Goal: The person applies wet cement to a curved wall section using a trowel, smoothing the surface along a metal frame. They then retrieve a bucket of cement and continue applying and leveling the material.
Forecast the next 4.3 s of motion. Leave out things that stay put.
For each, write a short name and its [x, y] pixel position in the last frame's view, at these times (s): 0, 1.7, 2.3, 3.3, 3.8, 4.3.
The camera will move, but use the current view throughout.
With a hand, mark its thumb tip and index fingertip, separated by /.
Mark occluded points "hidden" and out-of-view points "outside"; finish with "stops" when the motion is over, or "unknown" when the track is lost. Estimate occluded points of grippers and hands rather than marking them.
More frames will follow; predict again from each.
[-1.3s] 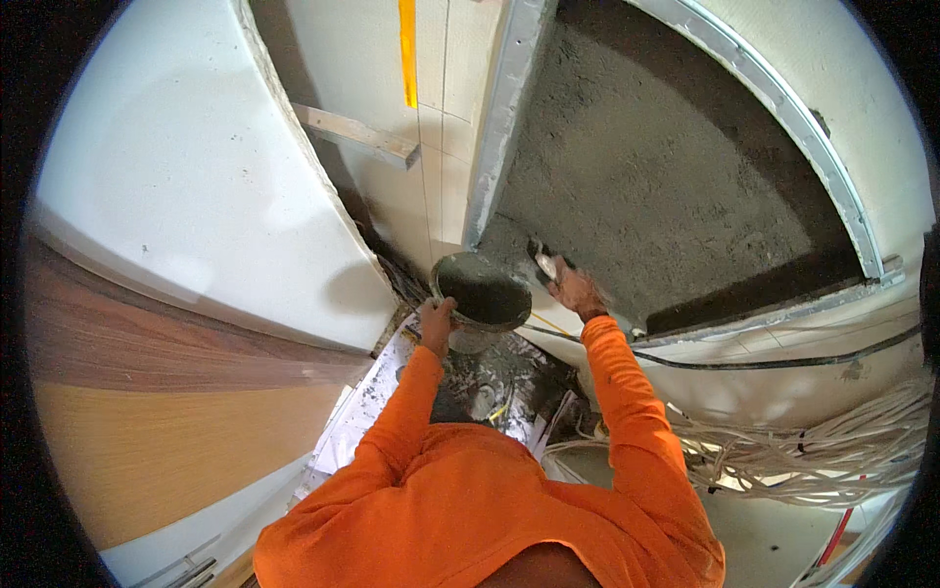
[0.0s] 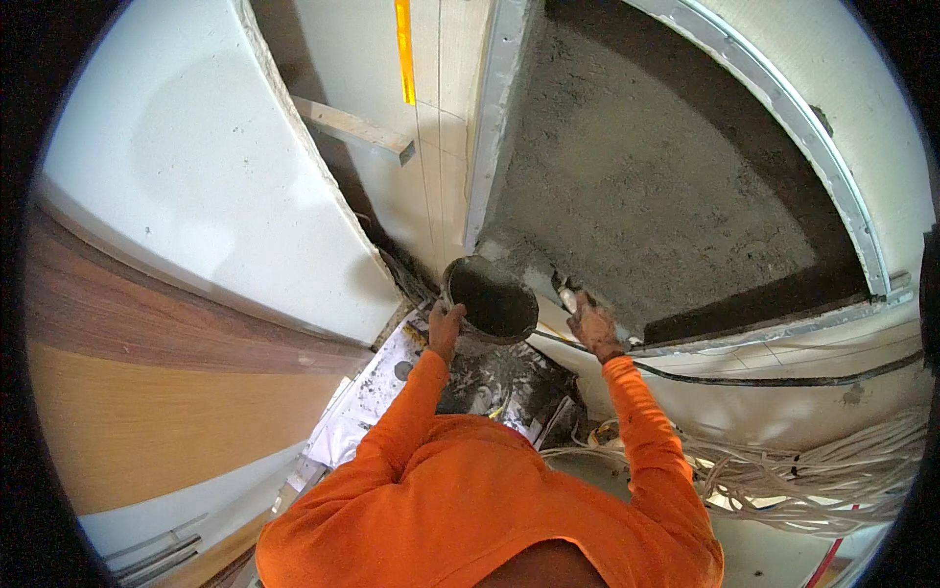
dark cement bucket: [491, 301] [501, 304] [491, 332] [442, 582] outside outside
wooden-handled trowel: [566, 293] [551, 312] [496, 401] [318, 507] [408, 579] outside
left hand: [458, 302]/[454, 303] [467, 303]/[465, 302] [458, 322]/[458, 304] [457, 564]/[464, 566] outside outside
right hand: [570, 321]/[582, 294] [573, 343]/[584, 319] [478, 416]/[504, 413] [313, 492]/[305, 481] [390, 565]/[381, 557] outside

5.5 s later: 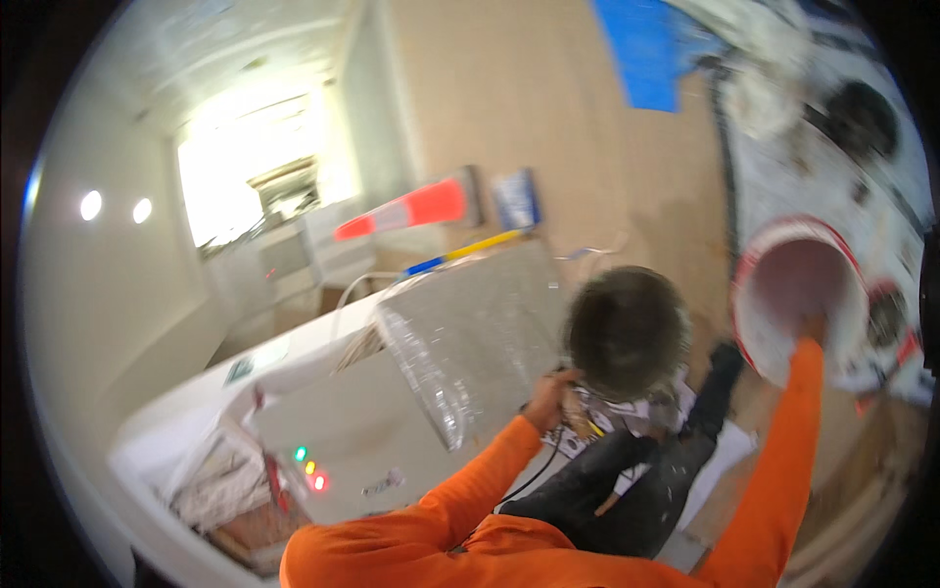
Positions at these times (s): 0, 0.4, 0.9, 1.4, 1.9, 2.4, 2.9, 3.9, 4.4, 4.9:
dark cement bucket: [627, 332] [636, 333] [654, 285] [696, 206] [711, 200] [750, 191] [825, 150] [836, 176] stops
wooden-handled trowel: [573, 406] [584, 393] [589, 306] [643, 179] [675, 166] [724, 149] [778, 82] [803, 63] [813, 41] hidden
clear plastic cup: hidden hidden [794, 326] [767, 295] [732, 261] [759, 261] [787, 308] hidden hidden hidden
left hand: [578, 375]/[579, 366] [587, 368]/[587, 363] [601, 316]/[605, 303] [639, 216]/[648, 202] [659, 196]/[667, 185] [705, 172]/[714, 165] [786, 97]/[794, 98] [811, 89]/[808, 80] [800, 62]/[798, 52] [867, 88]/[866, 92]
right hand: [807, 299]/[815, 296] [796, 318]/[812, 305] [800, 339]/[820, 321] [777, 315]/[801, 297] [757, 272]/[775, 270] [763, 287]/[781, 283] [770, 329]/[784, 334] [806, 275]/[813, 287] [776, 175]/[805, 173] [760, 201]/[783, 214]

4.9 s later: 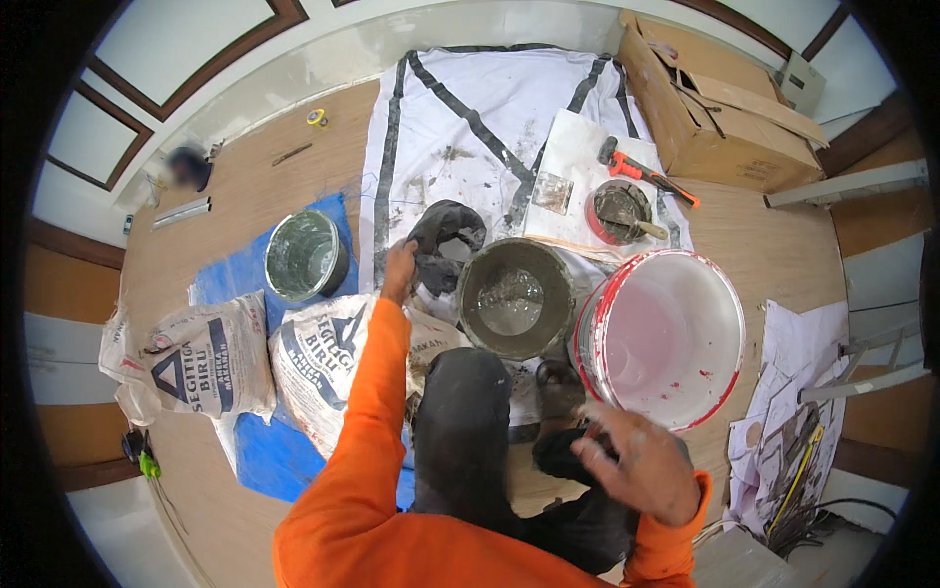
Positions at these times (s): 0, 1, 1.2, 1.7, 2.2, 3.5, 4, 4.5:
black plastic bag: [446, 243] [383, 288] [418, 289] [489, 286] [493, 293] [522, 296] [530, 302] [526, 292]
left hand: [416, 241]/[420, 243] [331, 261]/[350, 227] [368, 265]/[387, 232] [483, 222]/[502, 226] [493, 236]/[497, 244] [469, 261]/[465, 266] [484, 252]/[475, 260] [470, 253]/[464, 264]
right hand: [583, 448]/[592, 412] [408, 332]/[402, 320] [443, 332]/[432, 318] [461, 333]/[456, 326] [454, 313]/[448, 311] [484, 309]/[480, 308] [483, 309]/[477, 300] [507, 295]/[494, 302]

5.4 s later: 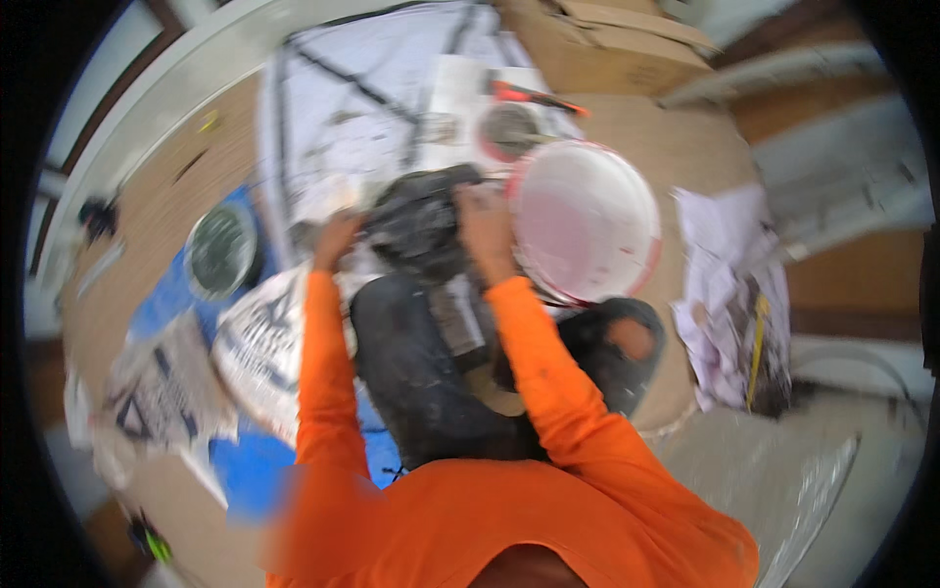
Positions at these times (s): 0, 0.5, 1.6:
black plastic bag: [420, 216] [461, 209] [451, 230]
left hand: [359, 213]/[359, 219] [404, 215]/[391, 211] [412, 200]/[409, 203]
right hand: [460, 187]/[459, 198] [485, 187]/[476, 191] [502, 229]/[502, 224]

